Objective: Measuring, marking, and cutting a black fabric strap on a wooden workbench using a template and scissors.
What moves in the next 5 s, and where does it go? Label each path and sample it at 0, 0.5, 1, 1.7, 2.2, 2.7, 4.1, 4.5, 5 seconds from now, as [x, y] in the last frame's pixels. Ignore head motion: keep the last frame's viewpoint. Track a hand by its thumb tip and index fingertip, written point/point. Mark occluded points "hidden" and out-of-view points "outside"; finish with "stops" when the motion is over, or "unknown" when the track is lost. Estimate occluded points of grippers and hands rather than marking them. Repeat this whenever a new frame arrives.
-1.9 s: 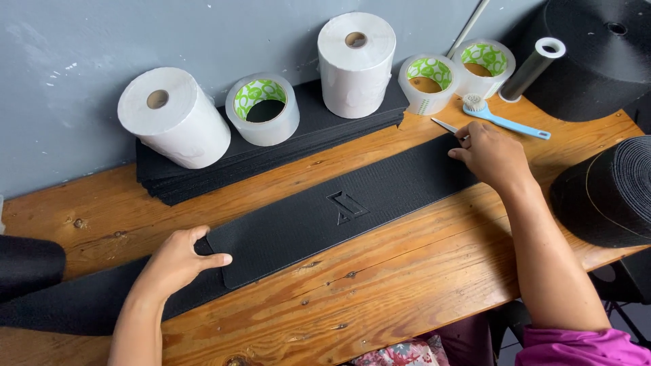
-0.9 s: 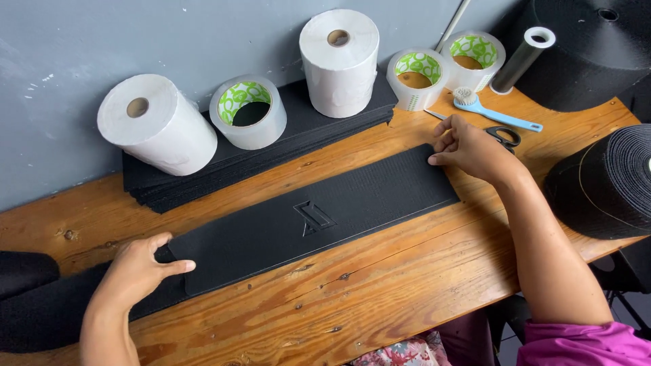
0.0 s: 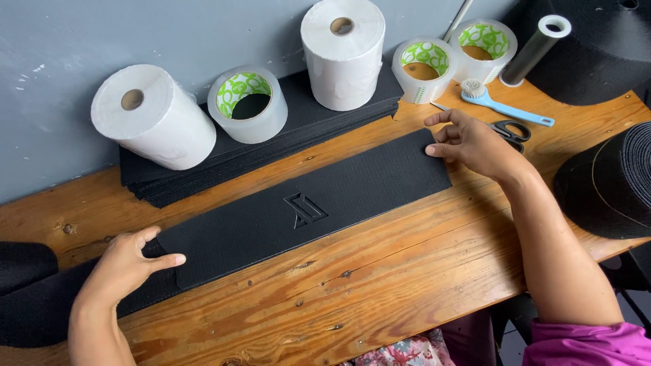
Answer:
left hand: [183, 260]/[175, 249] [176, 257]/[161, 235] [182, 260]/[162, 230] [179, 257]/[166, 230] [178, 257]/[165, 231] [176, 258]/[159, 231] [175, 255]/[158, 231] [176, 255]/[165, 238] [178, 255]/[165, 240]
right hand: [428, 150]/[426, 126] [426, 152]/[424, 136] [425, 149]/[425, 131] [430, 141]/[428, 133] stops

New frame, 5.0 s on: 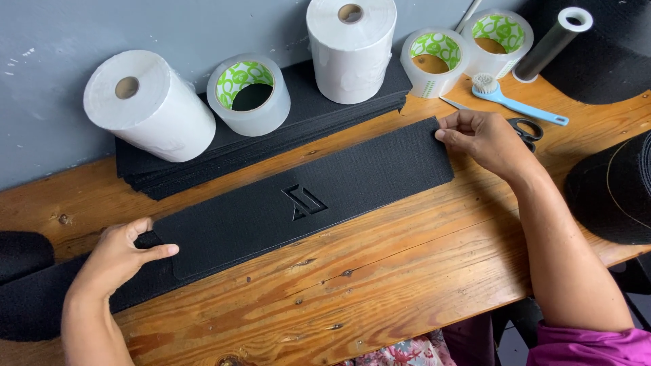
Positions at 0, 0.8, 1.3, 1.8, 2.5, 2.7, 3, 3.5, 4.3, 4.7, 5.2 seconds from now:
left hand: [176, 248]/[163, 233] [172, 247]/[172, 232] [170, 245]/[161, 236] [166, 242]/[150, 246] [165, 242]/[152, 244] [165, 242]/[154, 244] [165, 241]/[158, 239] stops
right hand: [438, 136]/[438, 133] [437, 135]/[442, 133] [436, 140]/[443, 138] [433, 141]/[440, 139] [436, 147]/[439, 142] [436, 143]/[441, 149] [434, 141]/[441, 148] [435, 145]/[441, 155] [432, 144]/[444, 158] [431, 143]/[441, 155] [435, 149]/[453, 162]

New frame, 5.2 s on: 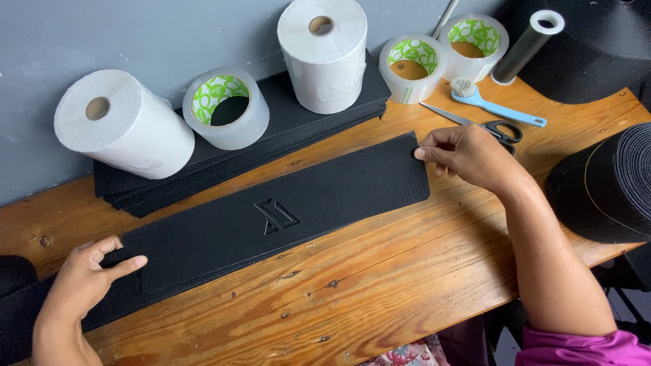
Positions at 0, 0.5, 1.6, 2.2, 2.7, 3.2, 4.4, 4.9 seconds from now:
black template with cut-out logo: [276, 216] [276, 217] [276, 218] [276, 214] [276, 215] [285, 212] [378, 192] [378, 192]
black fabric strap unrolling from a roll: [25, 322] [23, 325] [25, 323] [23, 323] [22, 323] [25, 324] [96, 319] [94, 323]
left hand: [145, 260]/[141, 252] [143, 259]/[136, 259] [143, 260]/[132, 259] [144, 260]/[138, 258] [146, 262]/[134, 258] [155, 262]/[151, 253] [246, 258]/[238, 215] [244, 257]/[239, 228]
right hand: [415, 155]/[434, 167] [419, 159]/[429, 172] [418, 160]/[435, 172] [413, 161]/[429, 170] [415, 163]/[427, 169] [422, 157]/[431, 162] [506, 127]/[509, 121] [505, 124]/[508, 119]

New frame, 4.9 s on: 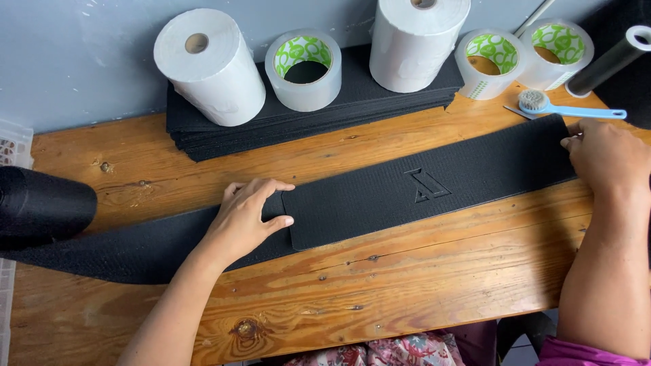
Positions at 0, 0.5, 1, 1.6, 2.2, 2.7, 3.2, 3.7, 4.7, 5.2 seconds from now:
black template with cut-out logo: [426, 185] [426, 186] [427, 185] [425, 185] [426, 185] [425, 185] [425, 185] [422, 184] [415, 192] [415, 194]
black-handled scissors: [525, 114] [525, 114] [525, 114] [525, 114] [525, 114] [525, 114] [525, 114] [525, 114] [525, 114] [575, 140]
left hand: [289, 221]/[289, 193] [288, 223]/[288, 207] [289, 223]/[289, 214] [295, 242]/[289, 213] [297, 246]/[288, 213] [297, 245]/[288, 214] [296, 245]/[289, 213] [296, 245]/[286, 214] [293, 248]/[283, 218] [293, 247]/[282, 219]
right hand: [567, 142]/[570, 138] [566, 142]/[571, 138] [567, 142]/[570, 137] [566, 139]/[569, 137] [566, 141]/[571, 137] [565, 140]/[570, 136] [565, 139]/[568, 138] [563, 138]/[568, 132] [551, 138]/[562, 128] [585, 139]/[608, 121]

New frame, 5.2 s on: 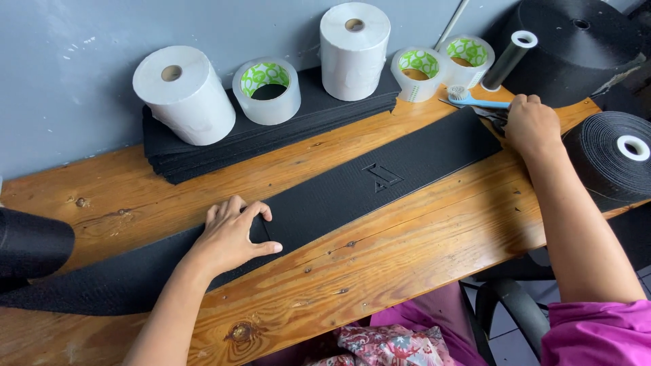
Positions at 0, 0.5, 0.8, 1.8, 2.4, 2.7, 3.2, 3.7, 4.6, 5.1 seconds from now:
black template with cut-out logo: [377, 178] [384, 178] [376, 179] [385, 176] [385, 176] [385, 176] [387, 175] [390, 181] [380, 190] [369, 188]
black fabric strap unrolling from a roll: [132, 278] [133, 278] [130, 282] [128, 286] [129, 287] [132, 287] [132, 287] [127, 287] [129, 269] [116, 271]
black-handled scissors: [490, 116] [525, 114] [480, 126] [312, 174] [308, 176] [308, 178] [307, 179] [324, 168] [325, 161] [325, 161]
left hand: [278, 247]/[265, 223] [280, 247]/[267, 221] [281, 249]/[267, 220] [256, 207]/[259, 202] [259, 204]/[261, 209] [272, 202]/[265, 218] [273, 208]/[272, 206] [273, 217]/[270, 208] [259, 215]/[253, 209] [250, 213]/[243, 206]
right hand: [508, 124]/[521, 107] [526, 126]/[550, 116] [540, 104]/[545, 99] [305, 196]/[308, 193] [303, 199]/[309, 195] [305, 199]/[310, 194] [307, 199]/[311, 195] [340, 179]/[338, 162] [466, 112]/[475, 112] [474, 127]/[485, 129]

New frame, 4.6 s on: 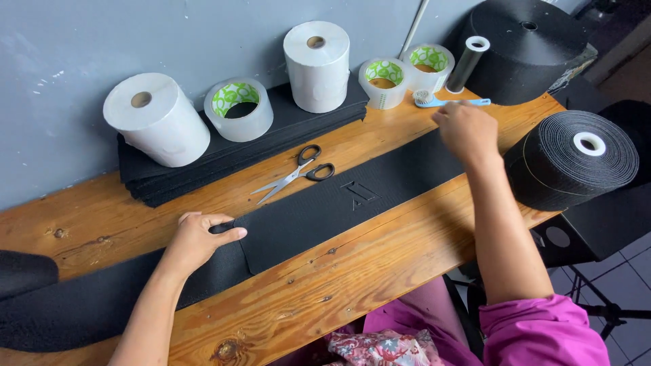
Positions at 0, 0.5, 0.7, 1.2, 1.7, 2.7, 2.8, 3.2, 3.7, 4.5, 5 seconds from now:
black template with cut-out logo: [354, 197] [346, 195] [339, 197] [333, 199] [334, 198] [336, 196] [336, 195] [336, 196] [336, 194] [345, 195] [340, 200]
black fabric strap unrolling from a roll: [107, 297] [92, 300] [86, 298] [78, 302] [77, 304] [78, 307] [77, 307] [77, 306] [75, 307] [89, 313] [81, 321]
left hand: [238, 231]/[233, 226] [230, 230]/[222, 224] [220, 231]/[215, 226] [212, 232]/[205, 226] [209, 232]/[205, 229] [215, 234]/[212, 224] [214, 233]/[212, 223] [218, 233]/[215, 219] [216, 231]/[214, 218] [227, 235]/[224, 221] [219, 241]/[216, 227]
right hand: [431, 116]/[439, 115] [440, 129]/[451, 130] [440, 131]/[444, 120] [434, 135]/[437, 130] [434, 132]/[437, 130] [435, 132]/[438, 127] [435, 132]/[438, 128] [432, 137]/[436, 131] [435, 125]/[440, 115] [439, 125]/[438, 120] [439, 125]/[439, 128]

